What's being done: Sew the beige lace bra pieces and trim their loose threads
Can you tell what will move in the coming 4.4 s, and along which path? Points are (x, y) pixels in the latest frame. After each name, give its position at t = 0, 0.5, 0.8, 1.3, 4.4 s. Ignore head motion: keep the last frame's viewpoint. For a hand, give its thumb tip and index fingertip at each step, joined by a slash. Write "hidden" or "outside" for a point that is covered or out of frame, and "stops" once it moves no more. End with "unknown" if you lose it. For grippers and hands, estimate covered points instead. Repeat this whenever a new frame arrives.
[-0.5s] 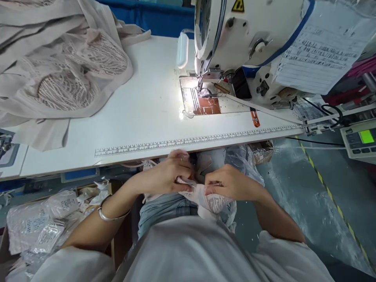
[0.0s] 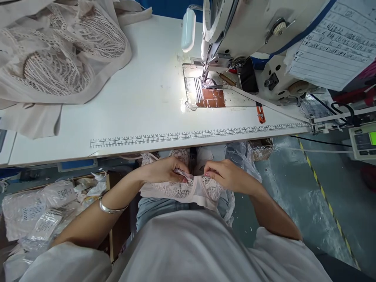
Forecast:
left hand: (188, 182)/(189, 181) (191, 176)/(177, 168) stops

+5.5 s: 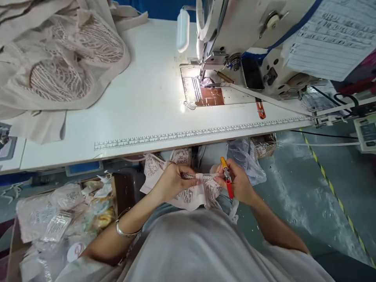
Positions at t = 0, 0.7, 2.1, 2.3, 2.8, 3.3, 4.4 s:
beige lace bra: (197, 190) (198, 180) (193, 184) (192, 185) (192, 186) (192, 183) (191, 180)
scissors with red and yellow handles: (227, 177) (229, 168) (213, 176) (213, 177) (214, 178) (216, 175) (226, 151)
left hand: (202, 180)/(196, 181) (196, 173)/(196, 174) (194, 177)/(194, 178) (193, 179)/(194, 179) (195, 179)/(194, 181) (194, 176)/(191, 179) (196, 177)/(194, 170)
right hand: (213, 177)/(221, 174) (219, 173)/(222, 168) (208, 188)/(217, 174) (209, 185)/(220, 177) (209, 193)/(225, 183) (212, 184)/(224, 180) (218, 156)/(242, 159)

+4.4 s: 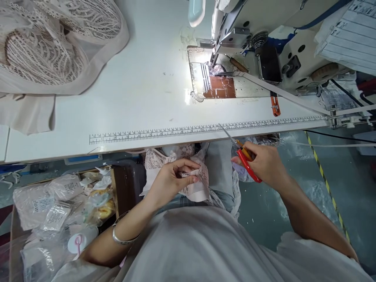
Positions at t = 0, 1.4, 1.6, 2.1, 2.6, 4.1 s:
beige lace bra: (197, 180) (200, 190) (195, 185) (210, 193) (210, 189) (204, 193)
scissors with red and yellow handles: (241, 153) (302, 116) stops
left hand: (202, 178)/(200, 169) (199, 169)/(187, 168) (162, 146)/(158, 145) (208, 190)/(210, 180) (208, 187)/(198, 186) (198, 182)/(202, 175)
right hand: (228, 156)/(255, 161) (208, 187)/(220, 185) (210, 182)/(224, 183) (209, 174)/(213, 182) (225, 150)/(226, 156) (212, 175)/(216, 177)

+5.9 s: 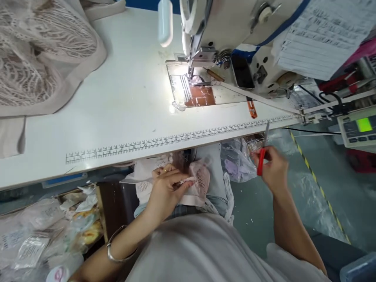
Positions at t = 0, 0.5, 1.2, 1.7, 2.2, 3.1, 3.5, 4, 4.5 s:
beige lace bra: (193, 186) (190, 183) (185, 188) (188, 190) (186, 193) (187, 195) stops
scissors with red and yellow handles: (263, 152) (242, 164) (199, 188) (213, 176) (209, 180) (208, 184) (207, 187) stops
left hand: (192, 178)/(193, 182) (189, 176)/(190, 179) (193, 175)/(190, 175) (191, 179)/(191, 181) (189, 183)/(189, 185) (187, 187)/(187, 190) stops

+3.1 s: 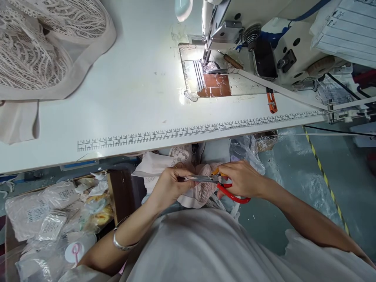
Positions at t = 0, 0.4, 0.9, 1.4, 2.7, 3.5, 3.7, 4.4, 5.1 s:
scissors with red and yellow handles: (220, 181) (219, 184) (219, 182) (220, 185) (223, 187) (221, 188) (221, 188) (220, 188) (246, 176)
right hand: (213, 192)/(225, 182) (211, 195)/(223, 183) (214, 190)/(224, 183) (215, 192)/(227, 186) (216, 197)/(230, 189) (214, 199)/(232, 191) (216, 197)/(231, 192) (221, 192)/(229, 195) (233, 177)/(242, 175)

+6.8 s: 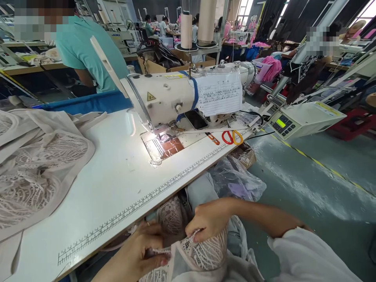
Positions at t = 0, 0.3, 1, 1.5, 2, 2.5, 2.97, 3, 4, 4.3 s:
beige lace bra: (183, 259) (187, 247) (185, 235) (186, 235) (185, 230) (184, 248) stops
left hand: (171, 254)/(160, 264) (170, 237)/(164, 251) (169, 234)/(168, 233) (178, 228)/(173, 234) (173, 224)/(156, 228) (167, 224)/(148, 235) stops
right hand: (196, 243)/(200, 241) (191, 236)/(199, 228) (186, 215)/(191, 218) (193, 215)/(193, 215) (189, 198)/(197, 205) (184, 208)/(197, 217) (184, 209)/(197, 219) (184, 209)/(197, 220) stops

